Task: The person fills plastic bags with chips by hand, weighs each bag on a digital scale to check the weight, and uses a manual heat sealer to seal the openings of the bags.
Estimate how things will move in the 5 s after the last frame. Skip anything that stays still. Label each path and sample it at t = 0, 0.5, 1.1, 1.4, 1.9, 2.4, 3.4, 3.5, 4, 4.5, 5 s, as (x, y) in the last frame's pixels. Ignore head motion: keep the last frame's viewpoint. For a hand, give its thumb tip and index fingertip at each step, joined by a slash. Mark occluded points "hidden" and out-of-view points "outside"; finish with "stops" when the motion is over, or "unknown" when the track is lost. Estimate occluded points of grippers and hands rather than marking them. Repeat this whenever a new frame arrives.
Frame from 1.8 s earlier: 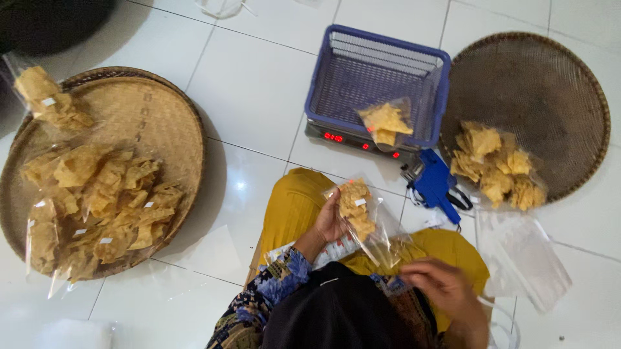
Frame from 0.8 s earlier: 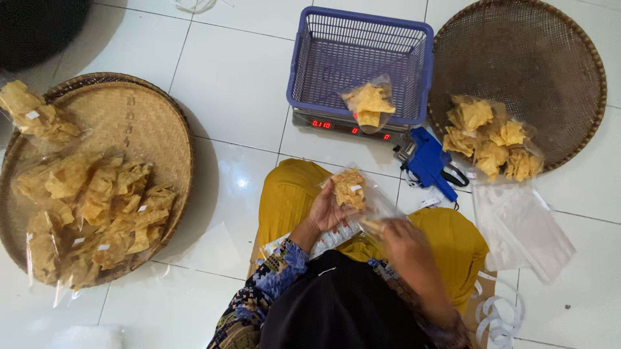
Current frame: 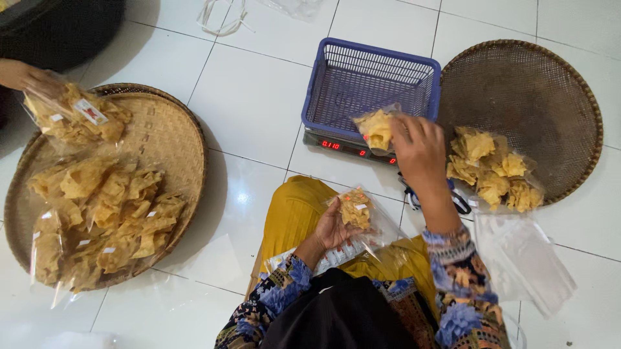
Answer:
partly filled clear bag of chips: (361, 215) (362, 215) (403, 245) (453, 262) (489, 243) stops
full clear bag of chips: (376, 129) (376, 129) (376, 129) (376, 129) (376, 129) (376, 129) (411, 139) (396, 158) (366, 264) (368, 270) (365, 250)
left hand: (335, 197)/(360, 199) (335, 197)/(360, 200) (371, 213)/(395, 226) (381, 228)/(392, 241) (376, 230)/(380, 224) (360, 208)/(360, 199) (373, 176)/(357, 120) (376, 189)/(369, 127) (349, 268)/(373, 226) (345, 295)/(374, 245) (352, 280)/(367, 231)
right hand: (397, 137)/(395, 120) (427, 220)/(431, 208) (435, 268)/(435, 251) (494, 283)/(492, 273) (503, 296)/(519, 285) (408, 178)/(403, 163) (443, 126)/(447, 118) (436, 147)/(439, 140) (397, 226)/(392, 217) (404, 261)/(394, 234) (398, 244)/(393, 224)

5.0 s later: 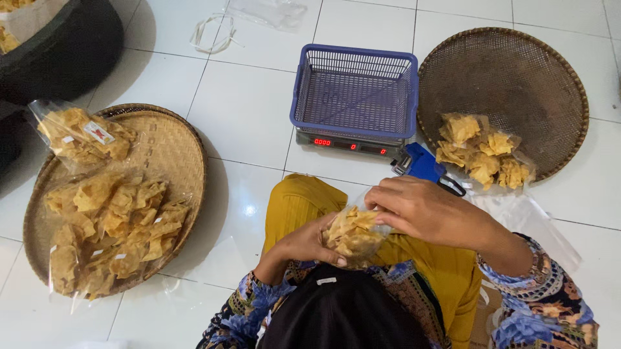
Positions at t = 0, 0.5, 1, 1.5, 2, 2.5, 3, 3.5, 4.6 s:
left hand: (342, 266)/(356, 218) (337, 268)/(355, 221) (335, 264)/(353, 222) (333, 254)/(351, 224) (332, 245)/(348, 228) (338, 251)/(350, 217) (337, 257)/(353, 218) (336, 259)/(351, 220) (338, 254)/(350, 216)
right hand: (377, 223)/(372, 204) (371, 220)/(364, 206) (378, 214)/(371, 206) (378, 207)/(373, 192) (381, 208)/(376, 195) (393, 214)/(387, 214) (388, 224)/(382, 225) (398, 208)/(390, 204) (376, 219)/(386, 203)

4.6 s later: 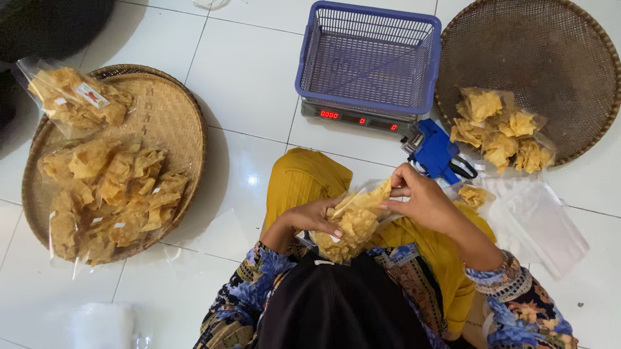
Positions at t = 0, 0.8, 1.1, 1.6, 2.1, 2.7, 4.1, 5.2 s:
left hand: (342, 236)/(356, 197) (344, 242)/(363, 204) (347, 242)/(364, 209) (344, 246)/(364, 210) (344, 246)/(362, 209) (340, 246)/(362, 207) (340, 241)/(357, 213) (353, 237)/(364, 205)
right hand: (384, 202)/(395, 187) (396, 192)/(387, 185) (390, 200)/(387, 193) (368, 202)/(374, 190) (379, 210)/(383, 197) (377, 204)/(379, 195) (382, 210)/(384, 198) (386, 212)/(388, 200)

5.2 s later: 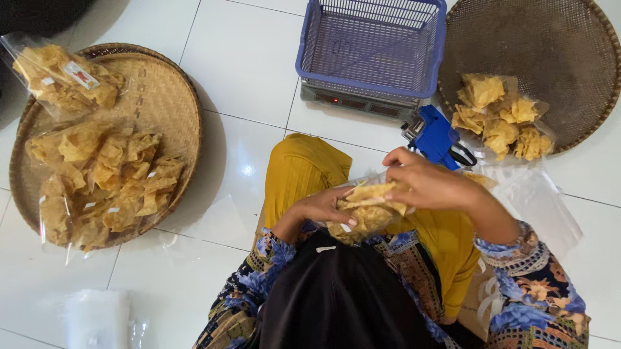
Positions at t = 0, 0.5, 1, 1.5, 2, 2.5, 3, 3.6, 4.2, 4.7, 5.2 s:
full clear bag of chips: (366, 210) (361, 212) (362, 192) (389, 188) (620, 60) (561, 132) (559, 124) stops
full clear bag of chips: (81, 142) (81, 142) (81, 142) (81, 142) (81, 142) (81, 142) (81, 142) (81, 142) (94, 147) (97, 153) (202, 75)
left hand: (356, 224)/(367, 193) (355, 213)/(364, 189) (353, 213)/(364, 178) (363, 207)/(370, 169) (324, 185)/(320, 168) (332, 187)/(327, 171) (334, 178)/(329, 165) (196, 172)/(191, 170) (114, 156)/(95, 164) (94, 140)/(96, 148) (154, 28)/(151, 34)
right hand: (390, 199)/(392, 188) (384, 195)/(379, 188) (413, 206)/(401, 172) (433, 198)/(431, 192) outside (574, 142)/(575, 138) (543, 182)/(548, 178) (368, 201)/(365, 195) (365, 210)/(361, 202) (372, 213)/(368, 206) (372, 211)/(370, 205)

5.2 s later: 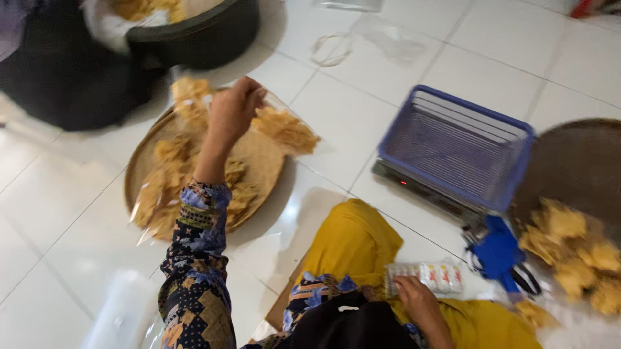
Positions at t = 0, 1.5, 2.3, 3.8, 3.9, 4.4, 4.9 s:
full clear bag of chips: (284, 129) (431, 228) (400, 237) (329, 205) (328, 206) (324, 204) (313, 199)
long strip of sauce sachets: (425, 278) (425, 278) (425, 278) (415, 266) (415, 266) (437, 238) (390, 251)
left hand: (263, 89)/(259, 92) (410, 177)/(419, 166) (386, 210)/(409, 223) (305, 196)/(327, 190) (305, 198)/(326, 192) (295, 191)/(321, 186) (281, 190)/(309, 184)
right hand: (397, 286)/(397, 279) (455, 219)/(457, 190) (397, 294)/(404, 283) (430, 265)/(457, 268) (427, 267)/(444, 266) (454, 237)/(463, 241) (369, 299)/(367, 280)

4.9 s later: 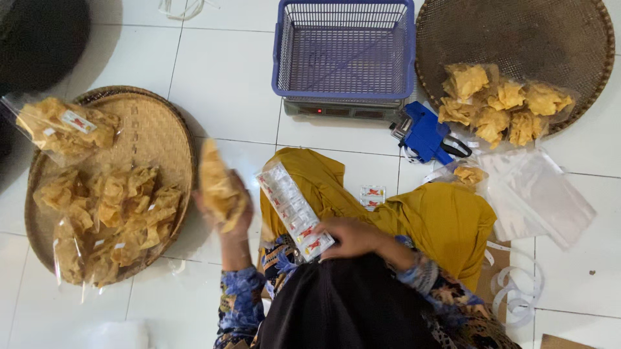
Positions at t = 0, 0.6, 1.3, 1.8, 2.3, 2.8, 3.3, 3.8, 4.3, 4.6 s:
full clear bag of chips: (220, 187) (269, 179) (251, 189) (295, 226) (284, 246) (284, 246) (284, 246) (272, 245) (293, 232) (302, 200)
long strip of sauce sachets: (294, 210) (258, 236) stops
small sauce sachet: (373, 192) (340, 199) (303, 207) (319, 194) (304, 195) (304, 194) (243, 197) (243, 223) (256, 223) hidden
small sauce sachet: (373, 204) (373, 197) (316, 199) (335, 189) (322, 188) (315, 191) (356, 191) hidden hidden hidden
left hand: (191, 190)/(218, 171) (244, 175)/(270, 162) (235, 183)/(259, 167) (281, 221)/(266, 219) (298, 189)/(296, 182) (305, 175)/(311, 183) (230, 186)/(237, 184) (234, 209)/(233, 204) (252, 208)/(251, 203) (290, 221)/(284, 213)
right hand: (326, 250)/(319, 233) (373, 191)/(374, 182) (314, 189)/(315, 186) (336, 180)/(336, 179) (323, 177)/(323, 176) (317, 167)/(315, 176) (355, 176)/(353, 172) (323, 275)/(314, 231) (346, 206)/(340, 199) (355, 179)/(352, 172)

